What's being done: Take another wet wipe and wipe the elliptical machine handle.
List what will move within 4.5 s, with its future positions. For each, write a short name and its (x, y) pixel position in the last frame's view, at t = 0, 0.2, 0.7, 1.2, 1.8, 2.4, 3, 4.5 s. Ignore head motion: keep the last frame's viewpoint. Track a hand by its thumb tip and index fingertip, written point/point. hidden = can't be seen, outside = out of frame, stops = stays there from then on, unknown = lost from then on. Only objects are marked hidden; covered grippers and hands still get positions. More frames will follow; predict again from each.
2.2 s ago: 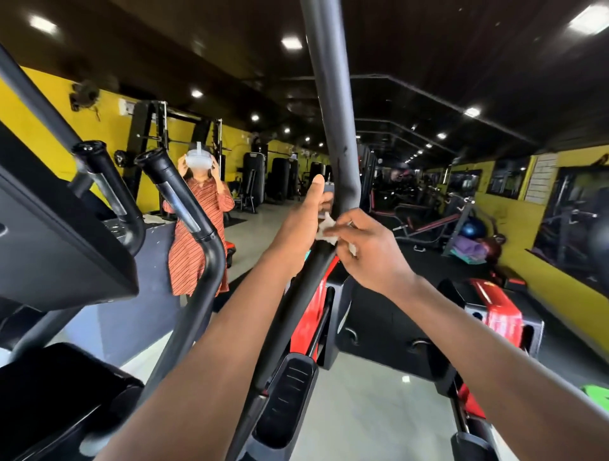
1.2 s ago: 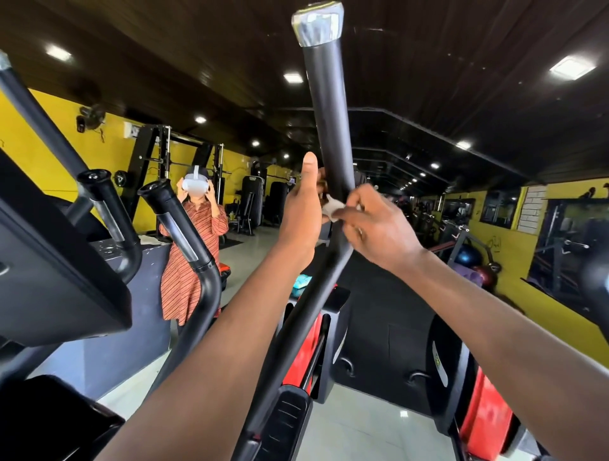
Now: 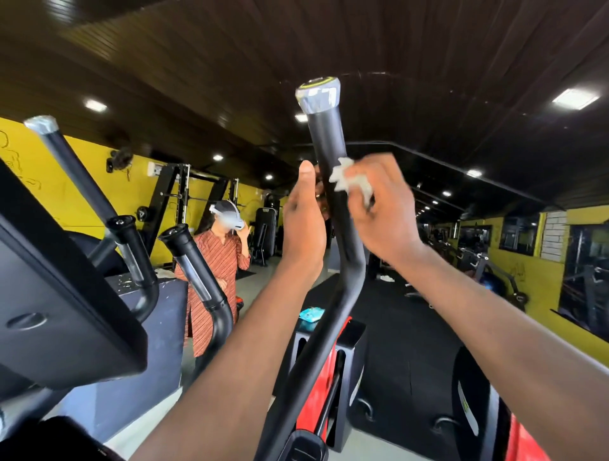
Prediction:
white wet wipe: (348, 178) (332, 202) (331, 148) (330, 107) (355, 168) (347, 218) (349, 275) (412, 348)
left hand: (307, 164)/(334, 168) (299, 151)/(331, 154) (303, 136)/(333, 139) (293, 128)/(324, 131) (301, 146)/(328, 143) (324, 203)/(352, 216) (336, 250)/(356, 265) (418, 345)/(415, 344)
right hand: (357, 199)/(347, 194) (347, 197)/(337, 192) (344, 154)/(333, 148) (339, 120)/(328, 110) (356, 176)/(352, 173) (350, 229)/(341, 218) (353, 285)/(341, 270) (418, 349)/(416, 344)

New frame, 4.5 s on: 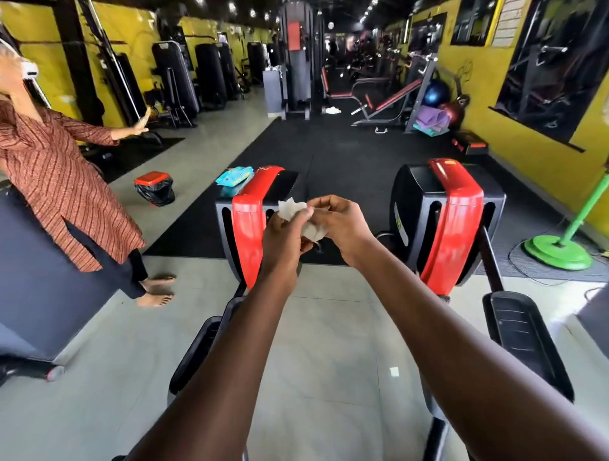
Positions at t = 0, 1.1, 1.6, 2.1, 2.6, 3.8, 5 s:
white wet wipe: (300, 218) (107, 250) (38, 297) outside hidden hidden hidden
left hand: (307, 212)/(305, 210) (97, 255)/(97, 252) (14, 299)/(14, 289) outside unknown
right hand: (309, 217)/(306, 210) (106, 252)/(100, 249) (17, 287)/(31, 295) outside unknown

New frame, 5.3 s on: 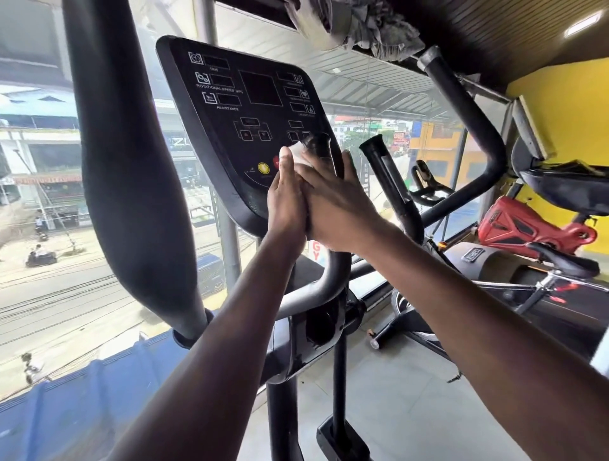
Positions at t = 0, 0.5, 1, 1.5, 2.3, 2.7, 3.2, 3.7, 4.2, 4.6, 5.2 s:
white wet wipe: (299, 154) (309, 204) (339, 195) (360, 237) (334, 283) (329, 280) (330, 281) (326, 285) (323, 296) (321, 284) (317, 303)
left hand: (287, 151)/(311, 161) (277, 164)/(306, 175) (307, 186)/(334, 197) (321, 234)/(337, 237) (309, 276)/(321, 264) (306, 268)/(325, 275) (316, 261)/(314, 268) (305, 277)/(315, 287) (301, 279)/(318, 291) (311, 280)/(326, 287) (300, 287)/(315, 281)
right hand: (300, 216)/(290, 180) (314, 257)/(306, 218) (328, 248)/(327, 216) (335, 281)/(345, 245) (333, 288)/(324, 272) (326, 298)/(314, 285) (353, 280)/(341, 263) (339, 253)/(326, 247) (340, 267)/(329, 263) (345, 269)/(327, 265) (343, 284)/(318, 277)

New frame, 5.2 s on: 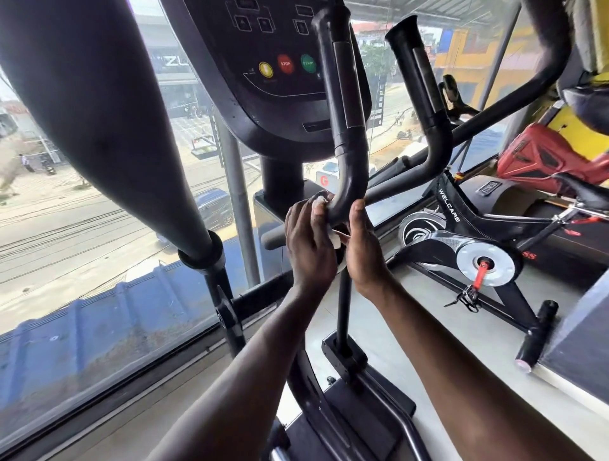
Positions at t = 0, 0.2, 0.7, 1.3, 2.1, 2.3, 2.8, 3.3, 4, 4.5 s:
white wet wipe: (327, 224) (296, 230) (301, 222) (317, 204) (339, 171) (345, 187) (340, 178) (337, 158) (331, 82) (380, 149)
left hand: (310, 207)/(326, 202) (279, 222)/(295, 221) (287, 217)/(306, 215) (310, 205)/(327, 199) (299, 148)/(335, 147) (303, 149)/(355, 172) (317, 152)/(358, 180) (322, 141)/(360, 172) (319, 101)/(355, 130) (329, 133)/(338, 132)
right hand: (357, 203)/(329, 199) (357, 200)/(333, 195) (357, 203)/(330, 197) (349, 200)/(329, 197) (359, 162)/(341, 141) (350, 193)/(340, 163) (346, 180)/(339, 172) (346, 146)/(340, 139) (327, 108)/(345, 48) (363, 150)/(346, 154)

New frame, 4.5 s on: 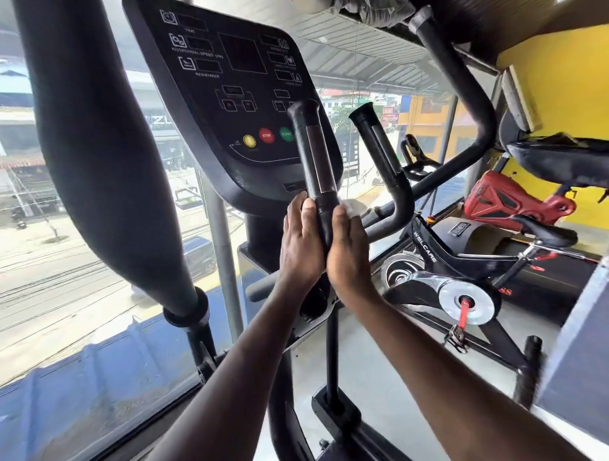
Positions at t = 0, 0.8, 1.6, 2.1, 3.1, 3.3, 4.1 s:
white wet wipe: (351, 209) (349, 235) (351, 194) (329, 157) (318, 122) (327, 149) (330, 265)
left hand: (306, 198)/(315, 195) (296, 246)/(311, 265) (322, 194)/(330, 202) (313, 149)/(330, 173) (292, 111)/(291, 132) (293, 139)/(312, 157) (288, 250)/(311, 255)
right hand: (337, 210)/(322, 214) (347, 243)/(338, 227) (353, 197)/(347, 182) (329, 175)/(319, 154) (300, 145)/(302, 120) (314, 158)/(301, 161) (325, 283)/(319, 257)

